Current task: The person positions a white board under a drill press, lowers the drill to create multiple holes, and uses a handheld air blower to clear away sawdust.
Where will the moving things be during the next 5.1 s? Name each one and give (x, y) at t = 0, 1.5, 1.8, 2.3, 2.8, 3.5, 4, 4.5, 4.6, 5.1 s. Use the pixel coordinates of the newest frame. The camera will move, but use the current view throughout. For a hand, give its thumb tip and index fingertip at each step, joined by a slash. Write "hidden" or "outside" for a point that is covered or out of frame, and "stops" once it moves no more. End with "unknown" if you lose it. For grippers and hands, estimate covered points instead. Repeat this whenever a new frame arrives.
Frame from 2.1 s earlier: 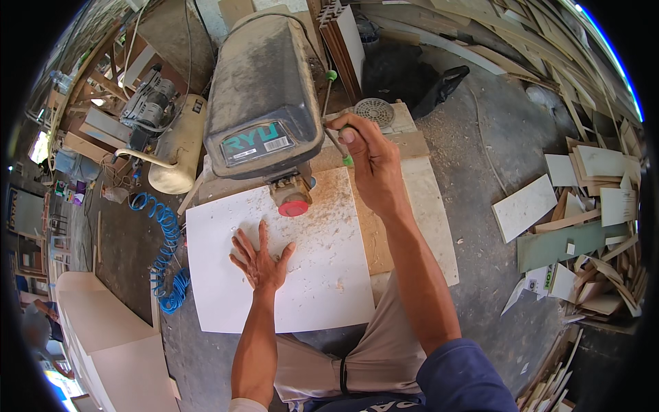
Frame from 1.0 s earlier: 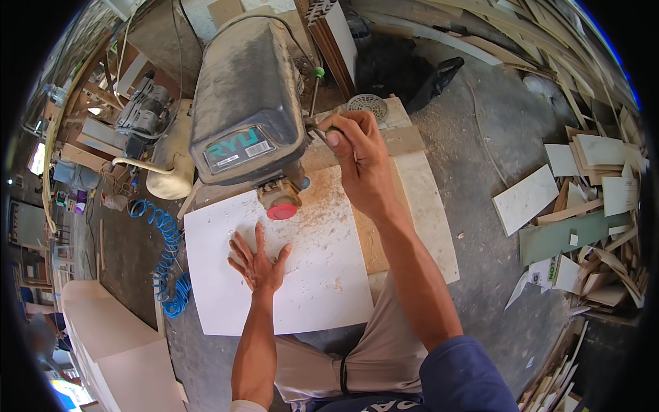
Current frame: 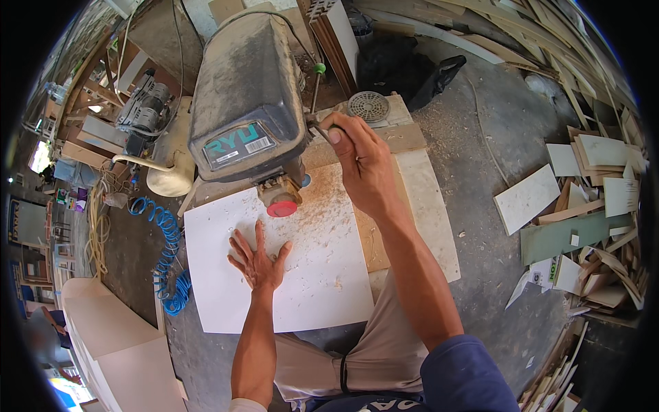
drill press feed handle with green knobs: (317, 123) (316, 123) (317, 123) (315, 123) (316, 124) (319, 129) (353, 135) hidden hidden hidden
right hand: (330, 130)/(327, 125) (332, 136)/(329, 130) (333, 137)/(329, 131) (334, 138)/(329, 133) (335, 141)/(329, 133) (339, 143)/(334, 137) (350, 132)/(350, 129) (361, 134)/(369, 134) stops

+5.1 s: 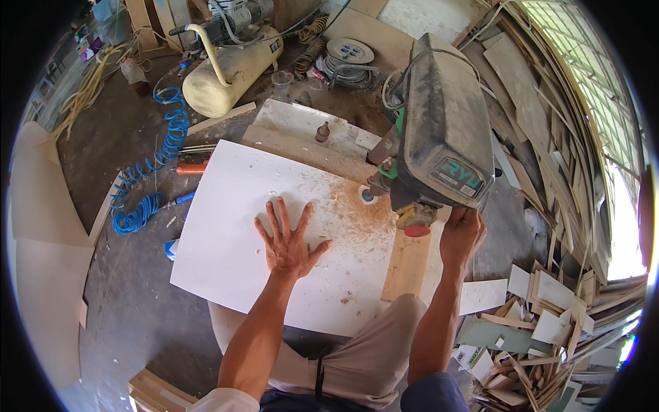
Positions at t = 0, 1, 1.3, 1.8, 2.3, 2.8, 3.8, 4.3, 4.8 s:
right hand: (459, 201)/(460, 202) (459, 205)/(459, 204) (458, 204)/(458, 204) (455, 204)/(456, 210) (454, 203)/(453, 209) (454, 202)/(453, 209) (451, 205)/(451, 206) (465, 179)/(471, 172) (472, 158)/(475, 158)

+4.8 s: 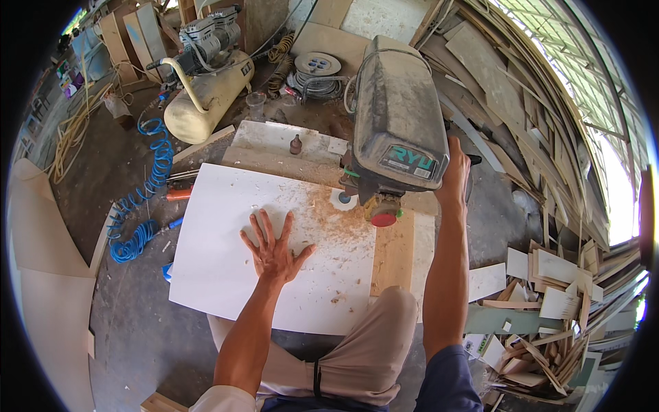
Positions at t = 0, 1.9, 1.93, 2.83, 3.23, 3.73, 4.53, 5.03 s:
right hand: (437, 146)/(441, 146) (421, 192)/(422, 198) (421, 192)/(421, 199) (420, 191)/(420, 202) (419, 194)/(419, 202) (417, 194)/(418, 204) stops

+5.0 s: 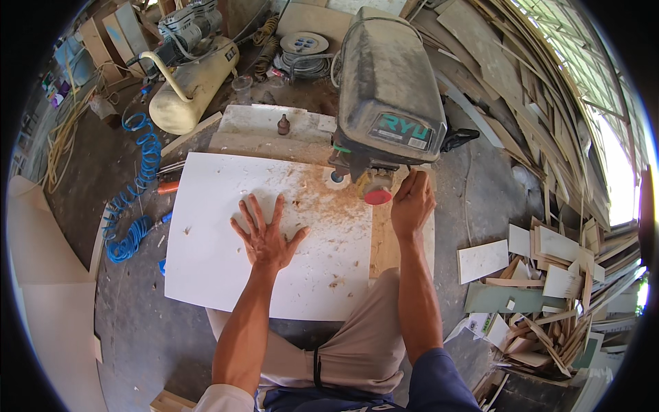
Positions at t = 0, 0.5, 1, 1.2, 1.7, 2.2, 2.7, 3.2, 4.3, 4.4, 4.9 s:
drill press feed handle with green knobs: hidden hidden (415, 168) hidden hidden hidden hidden hidden (418, 165) (411, 164) (389, 148)
right hand: (411, 172)/(411, 182) (421, 160)/(426, 163) (430, 99)/(434, 109) (427, 139)/(431, 145) (412, 171)/(412, 178) (410, 172)/(410, 181) (410, 172)/(410, 180) (409, 172)/(410, 179) (430, 156)/(428, 143) (436, 134)/(433, 124) (388, 101)/(385, 95)

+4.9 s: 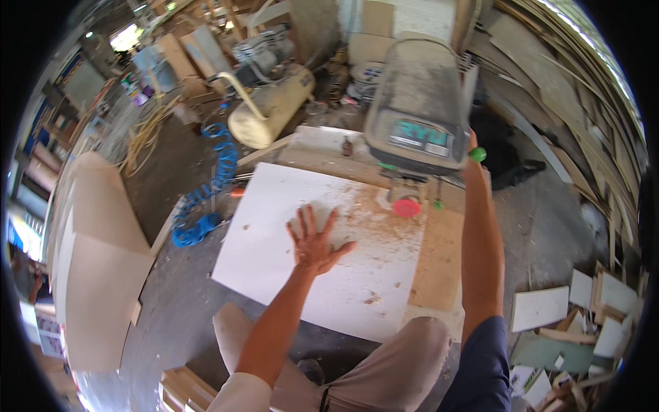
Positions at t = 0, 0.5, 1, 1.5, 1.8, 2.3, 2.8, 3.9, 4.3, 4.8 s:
blue air blow gun: (232, 214) (232, 214) (232, 214) (189, 218) (204, 203) (280, 174) (324, 186) (254, 204) (230, 226) (199, 232)
blue coiled air hose: (209, 188) (209, 188) (209, 188) (197, 198) (209, 183) (217, 183) (228, 191) (206, 201) (209, 211) (209, 207)
drill press feed handle with green knobs: (453, 177) (458, 179) (463, 181) (469, 183) (469, 182) (458, 178) (446, 171) (444, 171) (447, 176) (443, 173)
left hand: (355, 247)/(334, 210) (222, 208)/(228, 212) (262, 229)/(258, 213) (206, 221)/(198, 212) (218, 217)/(212, 207) (280, 188)/(275, 171) (312, 199)/(307, 179) (247, 216)/(243, 203) (226, 240)/(235, 226) (198, 242)/(201, 225)
right hand: (452, 128)/(449, 122) (465, 196)/(462, 189) (472, 197)/(472, 186) (448, 177)/(445, 177) (455, 174)/(446, 178) (451, 176)/(442, 182) (443, 173)/(435, 178) stops

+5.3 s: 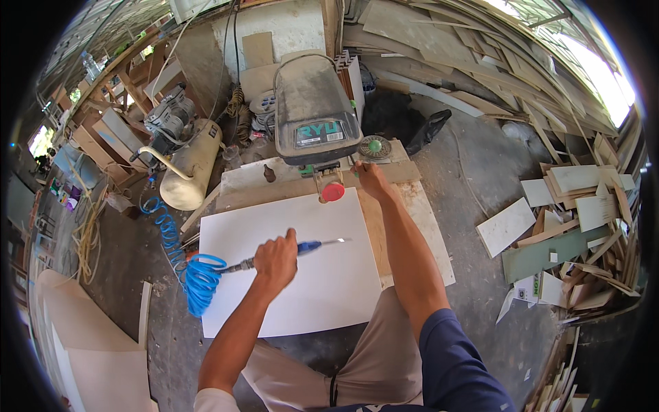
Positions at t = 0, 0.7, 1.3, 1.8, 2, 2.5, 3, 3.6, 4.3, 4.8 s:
white board: (288, 266) (288, 266) (288, 266) (288, 266) (287, 269) (305, 274) (350, 266) (381, 253) (384, 243) (387, 241)
blue air blow gun: (305, 247) (182, 304) (219, 380) (239, 386) stops
blue coiled air hose: (191, 268) (182, 286) (186, 305) stops
drill press feed handle with green knobs: (357, 161) (364, 165) (372, 160) (384, 158) (374, 160) (378, 159) (380, 159) (377, 158) (382, 160) (391, 161)
left hand: (285, 254)/(286, 242) (197, 314)/(192, 313) (225, 382)/(217, 373) (201, 321)/(204, 319) (213, 301)/(209, 300) (224, 312)/(219, 304) (273, 309)/(263, 295) (333, 306)/(304, 288) (364, 329)/(352, 285) (365, 326)/(354, 285)
right hand: (356, 160)/(352, 169) (356, 160)/(349, 168) (357, 158)/(352, 166) (363, 163)/(364, 169) (360, 168)/(357, 168) (360, 163)/(359, 166) (361, 164)/(362, 167) (358, 165)/(359, 168) (361, 164)/(360, 164) (375, 166)/(375, 168)

